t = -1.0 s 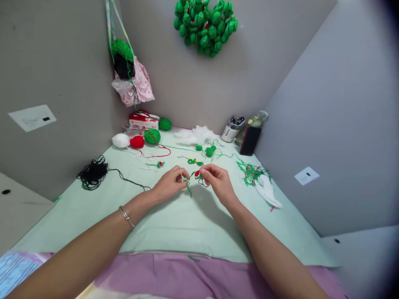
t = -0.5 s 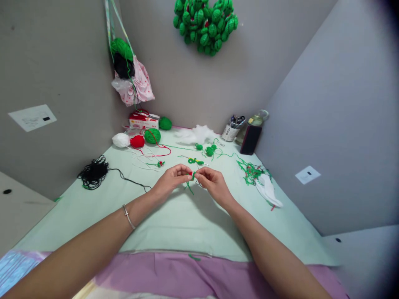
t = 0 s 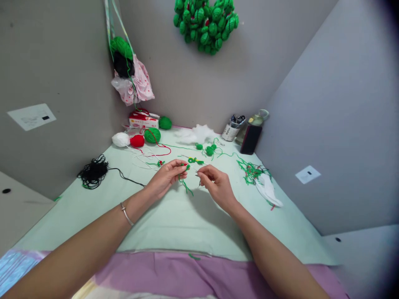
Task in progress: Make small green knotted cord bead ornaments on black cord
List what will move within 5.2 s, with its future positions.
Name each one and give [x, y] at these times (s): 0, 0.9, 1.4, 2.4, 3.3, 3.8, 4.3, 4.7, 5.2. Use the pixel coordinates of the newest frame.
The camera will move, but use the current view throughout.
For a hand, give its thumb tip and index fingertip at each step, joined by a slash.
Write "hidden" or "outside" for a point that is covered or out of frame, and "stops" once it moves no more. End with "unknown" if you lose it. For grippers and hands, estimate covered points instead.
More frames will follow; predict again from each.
small red and green yarn ornament: [187, 168] [189, 172] [190, 171] [191, 172] [192, 178] [194, 184] stops
black cord on a needle: [200, 181] [199, 184] [201, 180] [199, 183] [195, 185] [196, 185] [209, 174] [216, 169] [220, 168]
left hand: [187, 167]/[187, 165] [191, 173]/[190, 171] [190, 170]/[190, 170] [192, 172]/[191, 172] [194, 177]/[192, 178] [197, 188]/[194, 188] stops
right hand: [200, 174]/[199, 177] [198, 177]/[197, 181] [199, 173]/[196, 176] [199, 176]/[194, 174] [195, 180]/[194, 176] [197, 178]/[197, 180] [223, 156]/[225, 159] [237, 151]/[238, 155] [244, 149]/[246, 154]

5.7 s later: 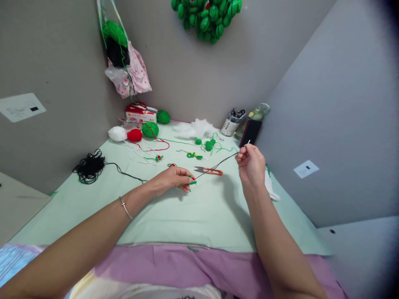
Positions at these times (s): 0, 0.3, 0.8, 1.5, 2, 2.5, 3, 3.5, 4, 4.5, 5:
small red and green yarn ornament: [193, 180] [191, 174] [189, 170] [190, 173] [191, 175] [189, 170] [188, 173] [191, 169] [188, 167] [193, 175] [195, 177]
black cord on a needle: [220, 162] [215, 164] [197, 179] [199, 181] [200, 184] [197, 182] [193, 187] [190, 178] [194, 182] [191, 185] [205, 175]
left hand: [196, 181]/[193, 183] [193, 175]/[190, 173] [191, 171]/[188, 170] [190, 174]/[191, 174] [190, 175]/[192, 177] [192, 172]/[189, 171] [189, 176]/[188, 174] [192, 171]/[191, 169] [189, 170]/[188, 167] [194, 178]/[193, 175] [197, 181]/[196, 179]
right hand: [246, 143]/[248, 148] [230, 148]/[230, 150] [201, 173]/[198, 176] [202, 174]/[198, 177] [202, 176]/[197, 177] [200, 176]/[192, 176] [197, 179]/[192, 180] [200, 171]/[196, 160] [199, 176]/[196, 182] [200, 164]/[201, 168] [210, 155]/[214, 163]

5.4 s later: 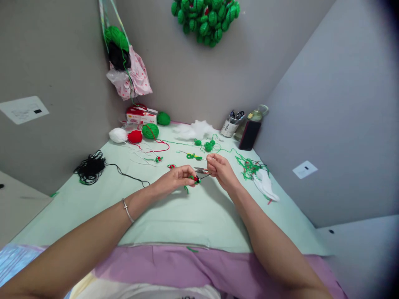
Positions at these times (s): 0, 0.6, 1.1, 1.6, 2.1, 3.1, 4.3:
small red and green yarn ornament: [196, 179] [189, 173] [188, 174] [186, 171] [187, 170] stops
black cord on a needle: [204, 176] [193, 172] [192, 174] [193, 174] [201, 170] [207, 169] [194, 179]
left hand: [196, 183]/[194, 180] [193, 175]/[188, 175] [192, 175]/[185, 176] [190, 171]/[183, 172] [190, 170]/[183, 170] [188, 169]/[183, 169] [191, 169]/[189, 171]
right hand: [206, 158]/[208, 162] [192, 173]/[195, 175] [192, 175]/[194, 177] [199, 167]/[196, 169] [209, 158]/[207, 160] [219, 156]/[216, 155] [195, 169]/[194, 169]

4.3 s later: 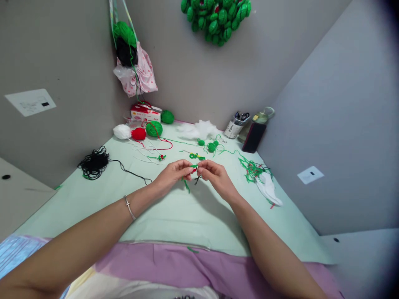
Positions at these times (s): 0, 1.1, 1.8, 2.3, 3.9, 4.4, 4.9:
black cord on a needle: [197, 179] [201, 169] [206, 177] [203, 179] [200, 178] stops
right hand: [199, 168]/[198, 168] [201, 170]/[199, 173] [201, 172]/[200, 174] [201, 174]/[202, 176] [243, 136]/[249, 133] [244, 139]/[261, 138] [243, 134]/[250, 133]

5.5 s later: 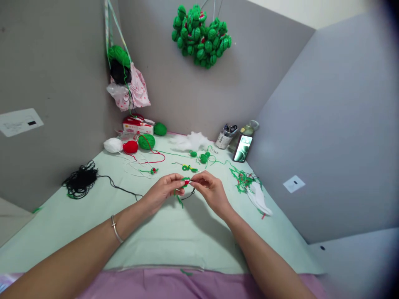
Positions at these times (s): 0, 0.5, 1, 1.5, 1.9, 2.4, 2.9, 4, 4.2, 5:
small red and green yarn ornament: [186, 181] [187, 183] [184, 186] [187, 189] [191, 189] [183, 181] [185, 181] [186, 182] stops
black cord on a needle: [190, 193] [190, 194] [185, 195] [185, 197] [185, 200] [185, 203] [191, 196] [189, 198] [188, 196] [190, 193]
left hand: [186, 182]/[185, 184] [190, 183]/[186, 185] [190, 187]/[186, 188] [189, 191]/[187, 191] [192, 192]/[188, 192] [183, 183]/[180, 183] [185, 181]/[183, 181] [186, 182]/[182, 181] [186, 182]/[181, 182] [185, 189]/[183, 190]
right hand: [191, 183]/[192, 184] [194, 184]/[188, 178] [189, 191]/[185, 192] [187, 197]/[181, 199] [194, 197]/[194, 203] [190, 238]/[193, 244] [200, 181]/[199, 180] [195, 185]/[191, 186] [195, 186]/[191, 188] [193, 189]/[191, 193]

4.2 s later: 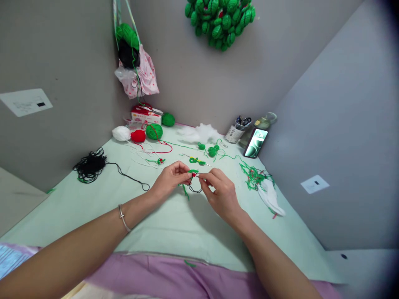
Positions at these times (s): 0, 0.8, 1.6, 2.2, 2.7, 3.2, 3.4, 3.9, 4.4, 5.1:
small red and green yarn ornament: [193, 174] [193, 175] [202, 184] [201, 183] [200, 182] [198, 178] [198, 178] [199, 176] [196, 176] [194, 172]
black cord on a needle: [196, 189] [197, 185] [192, 196] [191, 193] [210, 177] [215, 171] [216, 169] [215, 178] [199, 188] [204, 178]
left hand: [194, 174]/[188, 173] [193, 180]/[190, 182] [199, 184]/[199, 184] [199, 183]/[197, 181] [200, 182]/[198, 180] [197, 179]/[195, 177] [196, 178]/[194, 176] [196, 177]/[196, 175] [197, 179]/[194, 174] [195, 173]/[189, 176]
right hand: [203, 179]/[198, 180] [201, 181]/[198, 185] [204, 176]/[204, 180] [204, 174]/[202, 179] [222, 161]/[221, 168] [228, 159]/[232, 162] [230, 159]/[232, 161] [226, 160]/[226, 162] [198, 177]/[198, 177] [207, 176]/[201, 176]

